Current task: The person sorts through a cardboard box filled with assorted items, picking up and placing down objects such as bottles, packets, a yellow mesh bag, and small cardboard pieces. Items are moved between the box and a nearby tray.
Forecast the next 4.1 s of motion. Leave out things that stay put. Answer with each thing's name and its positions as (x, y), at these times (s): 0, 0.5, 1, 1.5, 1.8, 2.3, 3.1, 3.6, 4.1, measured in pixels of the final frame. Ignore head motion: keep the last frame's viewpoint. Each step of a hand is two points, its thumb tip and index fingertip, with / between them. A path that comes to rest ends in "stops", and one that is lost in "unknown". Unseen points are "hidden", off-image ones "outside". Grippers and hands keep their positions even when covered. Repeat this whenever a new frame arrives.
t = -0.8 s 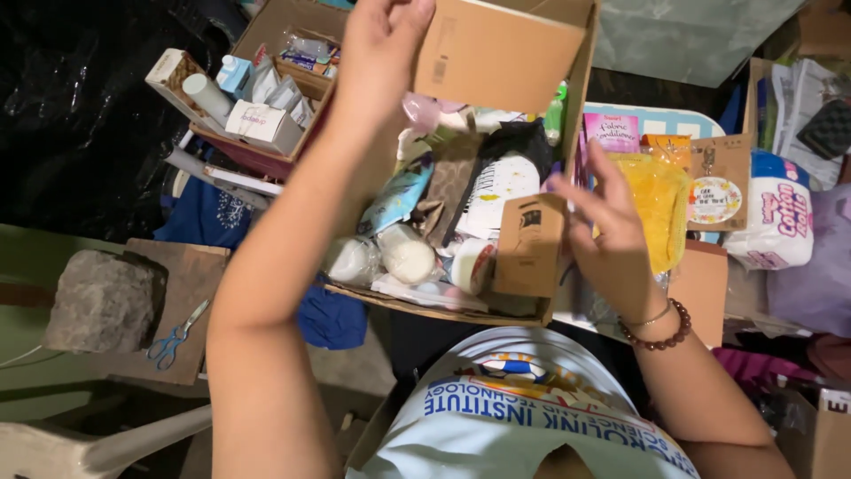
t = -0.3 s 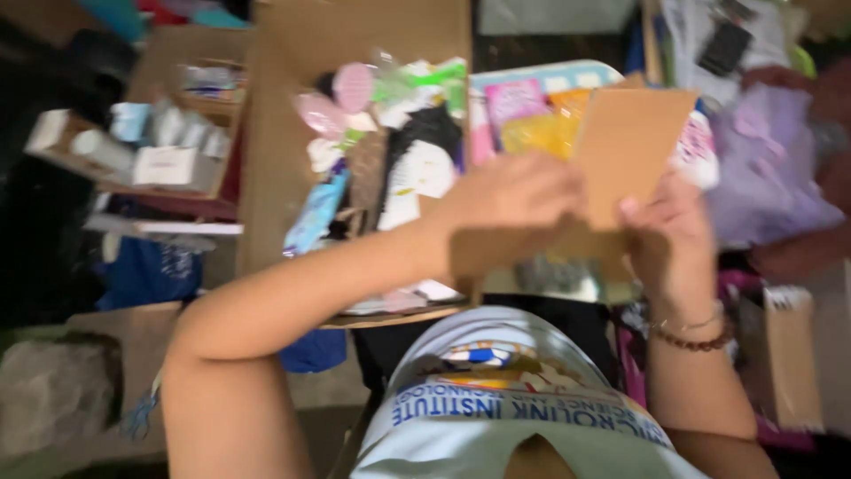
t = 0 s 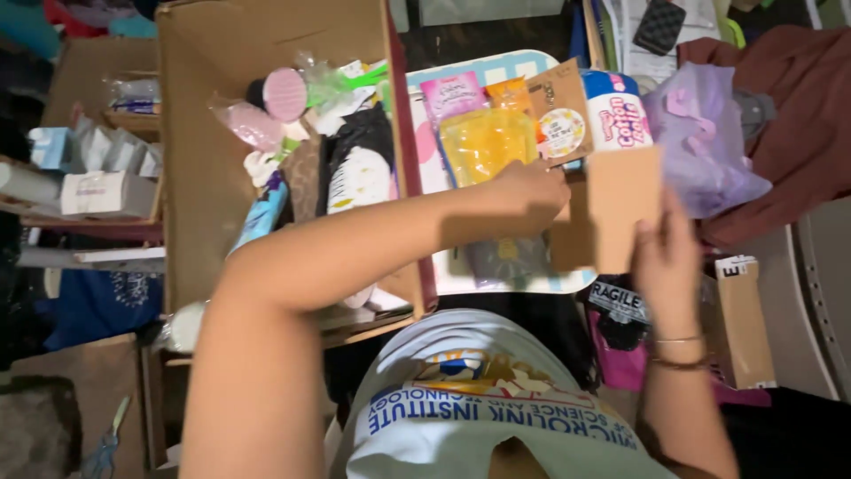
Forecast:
plain brown kraft notebook: (612, 210) (582, 223) (579, 222) (572, 219) (556, 239) (504, 261) stops
kraft notebook with drink illustration: hidden hidden hidden hidden hidden (386, 304) (317, 176) (331, 151) (345, 166)
left hand: (542, 215)/(557, 199) (551, 199)/(552, 193) (563, 188)/(565, 185) (550, 191)/(558, 187) (575, 190)/(602, 165) (276, 142)/(268, 109) (253, 144)/(249, 107) (355, 209)/(287, 103) (353, 260)/(287, 124)
right hand: (641, 218)/(664, 184) (565, 258)/(607, 211) (571, 251)/(605, 211) (537, 254)/(588, 205) (548, 265)/(571, 203) (367, 293)/(373, 241) (380, 217)/(396, 144) (398, 202)/(386, 194) (443, 187)/(398, 174)

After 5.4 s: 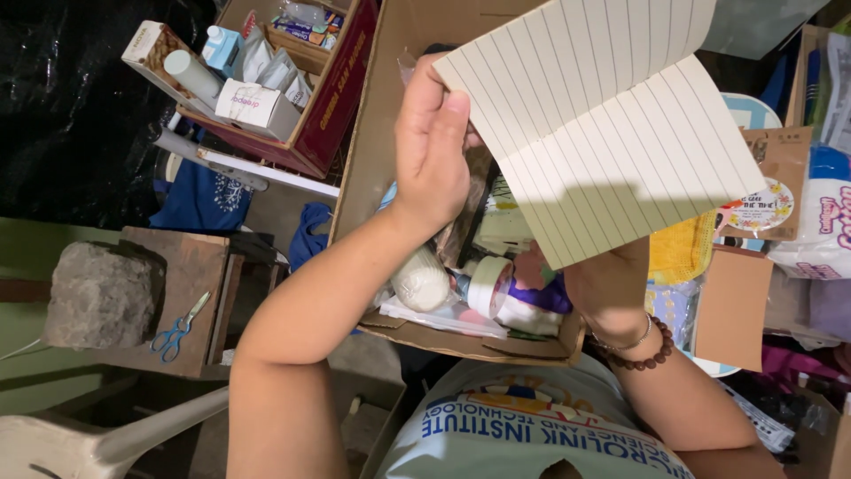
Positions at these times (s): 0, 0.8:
kraft notebook with drink illustration: (598, 120) (655, 174)
left hand: (458, 93)/(478, 81) (563, 164)/(593, 143)
right hand: (572, 228)/(573, 211) (665, 219)/(610, 175)

